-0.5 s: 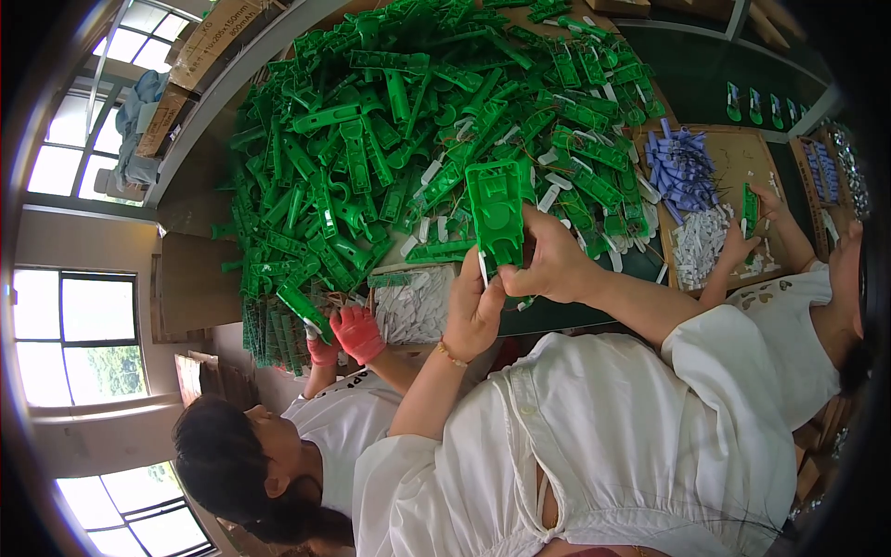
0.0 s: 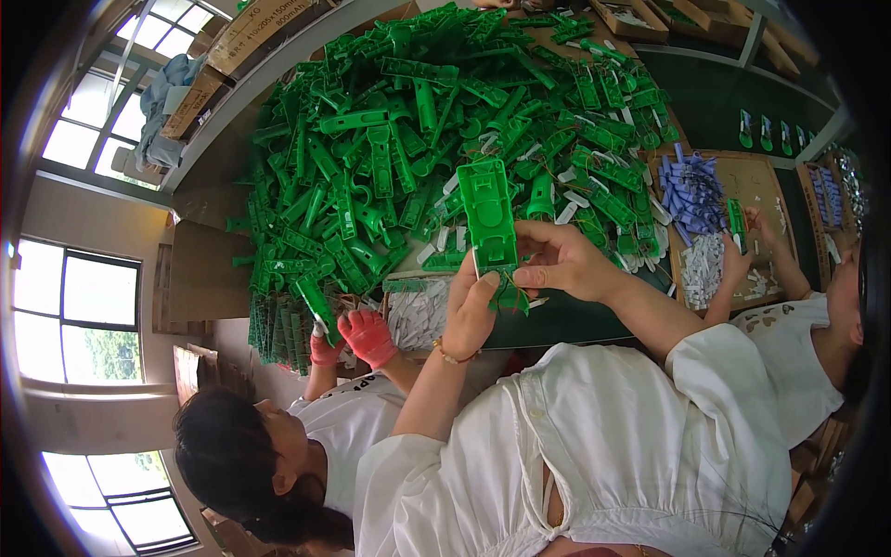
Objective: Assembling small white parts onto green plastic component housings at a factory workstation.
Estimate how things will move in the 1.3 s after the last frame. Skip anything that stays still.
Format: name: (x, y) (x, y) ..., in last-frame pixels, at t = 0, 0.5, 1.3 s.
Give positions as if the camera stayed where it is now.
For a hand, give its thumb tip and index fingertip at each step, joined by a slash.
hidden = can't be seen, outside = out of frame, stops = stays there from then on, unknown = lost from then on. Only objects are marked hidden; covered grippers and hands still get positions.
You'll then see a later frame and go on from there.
green plastic housing with wired white parts: (489, 214) (502, 231) (534, 207)
left hand: (493, 271)/(508, 241) (507, 284)/(497, 246) (513, 248)/(530, 226)
right hand: (522, 274)/(497, 233) (520, 278)/(504, 249) (537, 257)/(523, 222)

